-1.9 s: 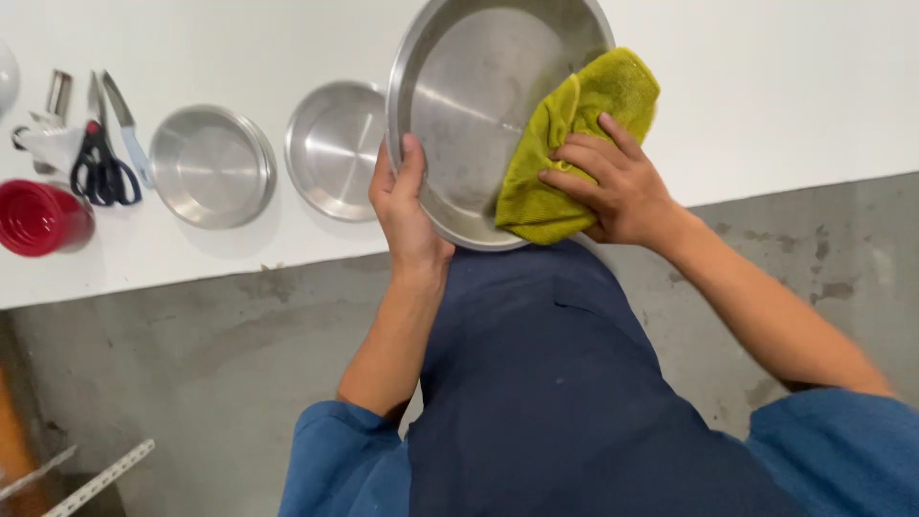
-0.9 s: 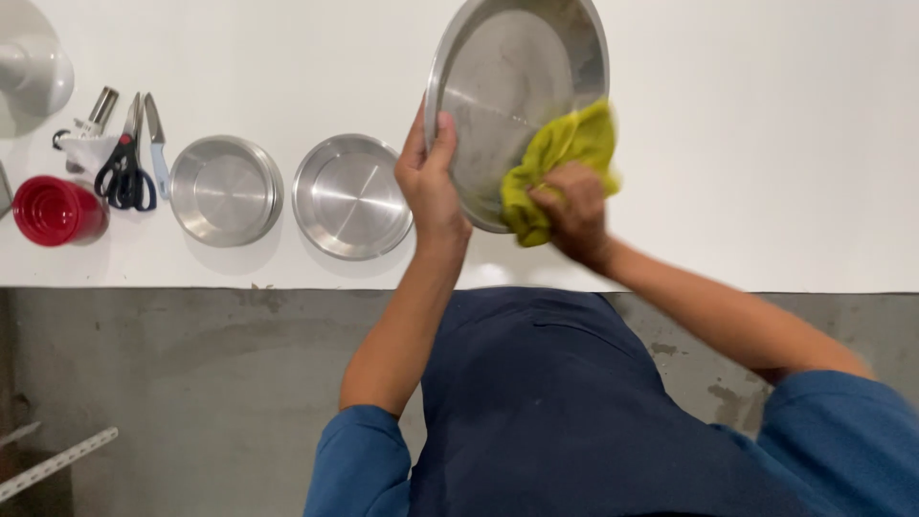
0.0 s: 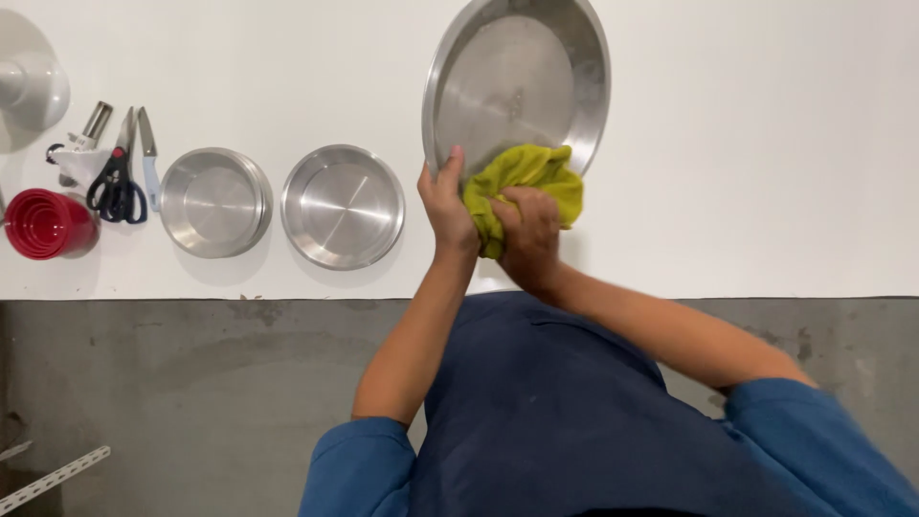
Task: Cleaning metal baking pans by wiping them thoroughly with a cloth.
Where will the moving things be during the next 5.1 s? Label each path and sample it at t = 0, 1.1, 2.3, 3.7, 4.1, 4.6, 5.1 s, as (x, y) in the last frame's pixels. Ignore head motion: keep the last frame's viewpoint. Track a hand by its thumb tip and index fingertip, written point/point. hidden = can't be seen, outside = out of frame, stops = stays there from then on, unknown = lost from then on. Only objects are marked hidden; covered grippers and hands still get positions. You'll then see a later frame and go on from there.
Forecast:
large round metal baking pan: (517, 98) (512, 107) (517, 128) (534, 112) (537, 115) (543, 102) (521, 99)
yellow-green cloth: (523, 190) (595, 126) (567, 182) (552, 189) (613, 129) (543, 189) (554, 172)
left hand: (452, 149)/(464, 138) (428, 147)/(450, 130) (437, 201)/(457, 168) (492, 199)/(505, 207) (452, 147)/(471, 135) (467, 166)/(490, 153) (454, 171)/(474, 150)
right hand: (486, 223)/(486, 207) (575, 176)/(573, 180) (542, 221)/(548, 218) (522, 224)/(527, 217) (594, 173)/(600, 180) (523, 222)/(516, 207) (518, 217)/(521, 205)

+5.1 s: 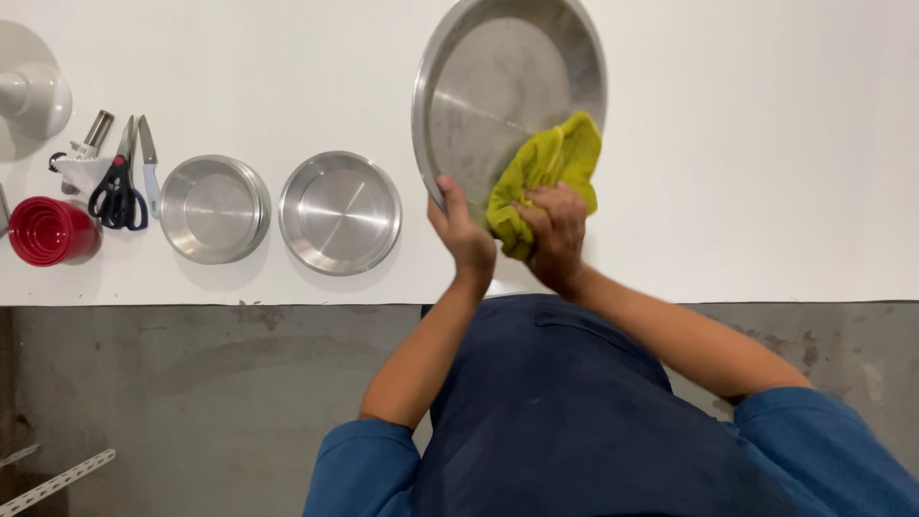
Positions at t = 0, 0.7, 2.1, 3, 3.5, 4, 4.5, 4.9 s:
large round metal baking pan: (510, 106) (515, 150) (531, 161) (516, 153) (522, 171) (517, 156) (538, 178) (530, 162)
yellow-green cloth: (546, 178) (567, 190) (513, 154) (549, 225) (523, 129) (531, 227) (530, 143) (579, 125)
left hand: (444, 178)/(465, 157) (449, 178)/(460, 163) (472, 176)/(482, 163) (472, 173)/(464, 143) (476, 184)/(458, 147) (465, 170)/(455, 137) (487, 184)/(473, 150) (487, 186)/(474, 141)
right hand: (510, 223)/(513, 211) (543, 235)/(541, 227) (503, 201)/(482, 171) (541, 243)/(539, 234) (505, 147)/(501, 132) (527, 247)/(518, 232) (515, 164)/(518, 133) (551, 139)/(555, 117)

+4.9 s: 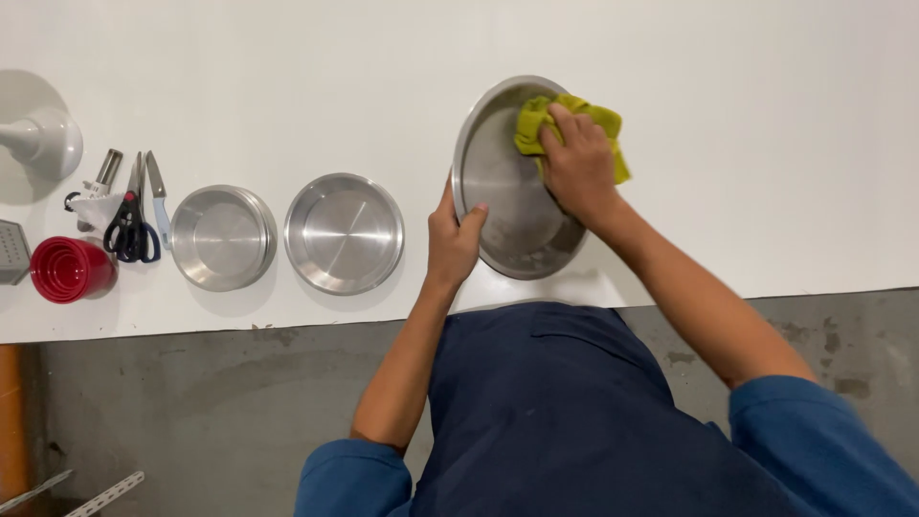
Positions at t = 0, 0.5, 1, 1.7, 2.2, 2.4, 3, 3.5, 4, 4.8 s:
large round metal baking pan: (524, 177) (531, 162) (493, 121) (492, 117) (541, 101) (530, 107) (555, 141) (564, 149) (577, 171) (558, 194)
yellow-green cloth: (570, 135) (519, 252) (560, 183) (557, 180) (558, 197) (560, 185) (575, 222) (576, 227) (662, 248) (598, 163)
left hand: (483, 204)/(467, 160) (481, 175)/(467, 146) (412, 153)/(424, 137) (400, 158)/(436, 138) (480, 186)/(484, 181) (465, 177)/(476, 158) (483, 195)/(494, 186) (509, 184)/(513, 184) (455, 167)/(490, 179) (487, 201)/(519, 222)
right hand: (544, 151)/(546, 129) (512, 260)/(514, 240) (558, 192)/(550, 185) (530, 200)/(531, 194) (528, 213)/(525, 205) (535, 211)/(531, 204) (546, 243)/(537, 231) (544, 253)/(539, 236) (674, 199)/(662, 181) (562, 202)/(563, 159)

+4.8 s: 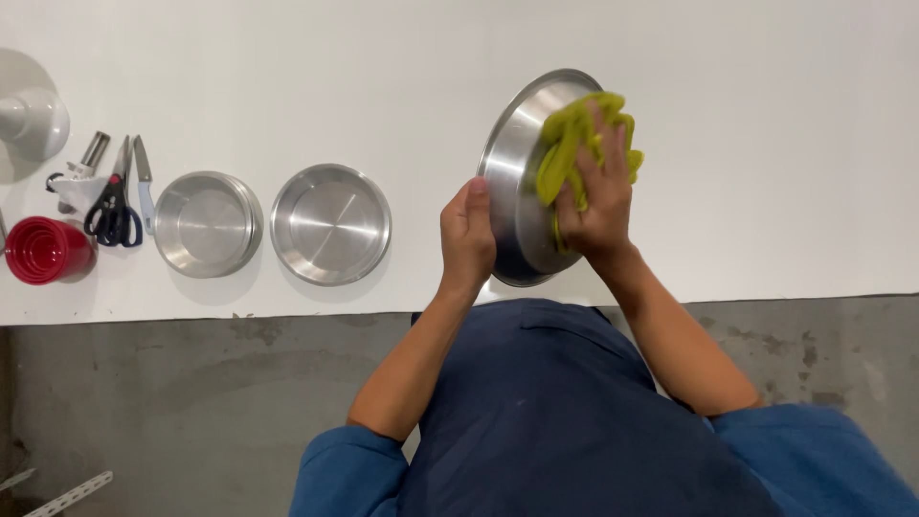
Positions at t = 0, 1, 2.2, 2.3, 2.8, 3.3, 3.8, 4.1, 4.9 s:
large round metal baking pan: (546, 177) (520, 203) (545, 190) (553, 193) (543, 188) (504, 196) stops
yellow-green cloth: (586, 149) (539, 152) (582, 133) (588, 138) (593, 155) (648, 194) (602, 165) (595, 167) (628, 199)
left hand: (476, 180)/(507, 205) (490, 183)/(506, 200) (511, 212)/(515, 234) (515, 218)/(517, 241) (519, 204)/(512, 229) (528, 268)/(508, 263) (590, 191)/(611, 176) (604, 210)/(596, 170) (588, 266)/(591, 230)
right hand: (550, 188)/(552, 144) (525, 170)/(536, 153) (586, 121)/(591, 111) (601, 114)/(599, 97) (627, 128)/(602, 122) (704, 167)/(672, 148) (613, 169)/(616, 146) (632, 151)/(603, 141) (672, 172)/(633, 164)

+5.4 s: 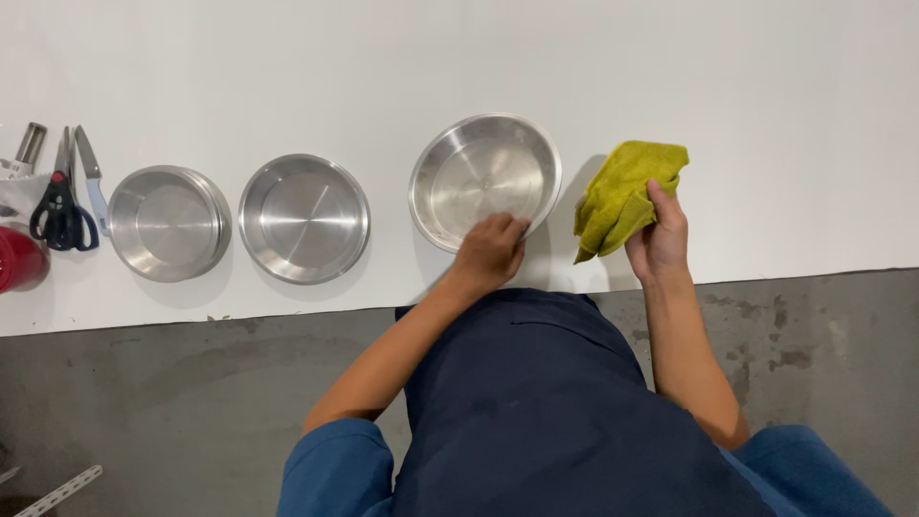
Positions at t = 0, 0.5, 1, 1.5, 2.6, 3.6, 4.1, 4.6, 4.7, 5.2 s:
large round metal baking pan: (485, 184) (539, 197) (530, 217) (540, 220) (542, 200) (521, 215) (539, 216) (538, 217) (554, 211) (524, 221)
yellow-green cloth: (626, 194) (555, 178) (572, 163) (578, 173) (569, 184) (539, 181) (561, 186) (558, 186) (578, 181) (561, 181)
left hand: (517, 249)/(524, 225) (502, 185)/(514, 185) (516, 207)/(522, 202) (524, 221)/(526, 208) (534, 212)/(530, 194) (515, 212)/(511, 231) (523, 241)/(521, 251) (523, 225)/(526, 231) (530, 238)/(530, 247) (529, 166)/(523, 195)
right hand: (656, 181)/(644, 158) (539, 231)/(557, 180) (580, 133)/(578, 148) (587, 135)/(582, 118) (561, 178)/(570, 172) (535, 180)/(518, 155) (563, 128)/(538, 123) (558, 166)/(544, 135) (577, 125)/(565, 97) (566, 131)/(538, 134)

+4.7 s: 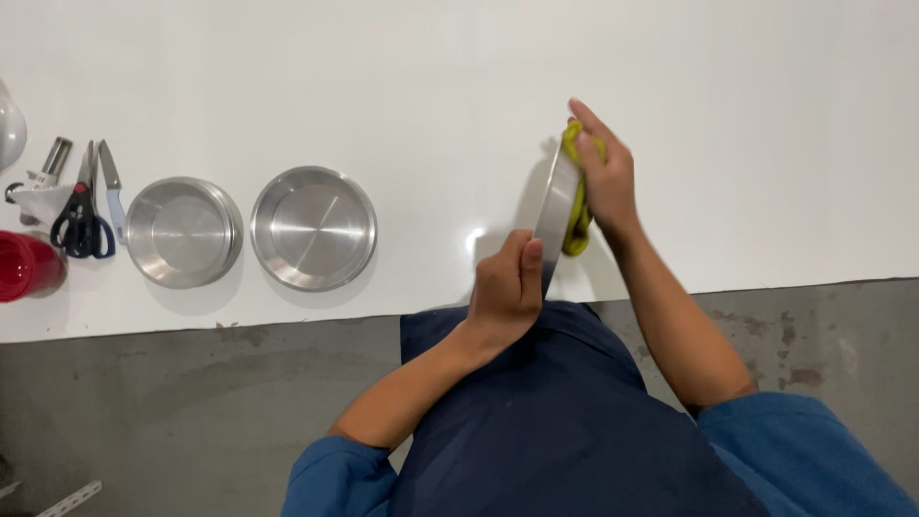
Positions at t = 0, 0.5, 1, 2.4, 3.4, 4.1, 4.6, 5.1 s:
large round metal baking pan: (557, 213) (529, 225) (538, 208) (519, 200) (470, 236) (507, 260) (491, 228) (485, 226)
yellow-green cloth: (580, 187) (564, 189) (552, 183) (551, 188) (502, 216) (529, 209) (508, 194) (525, 215)
left hand: (534, 239)/(534, 249) (533, 170)/(527, 199) (527, 202)/(526, 221) (498, 216)/(500, 226) (449, 237)/(457, 246) (466, 194)/(483, 210) (472, 198)/(486, 227) (464, 226)/(462, 251)
right hand: (578, 133)/(567, 107) (568, 140)/(542, 144) (554, 163)/(547, 133) (558, 158)/(553, 132) (501, 178)/(507, 183) (500, 166)/(496, 164) (478, 204)/(486, 189) (523, 156)/(524, 163)

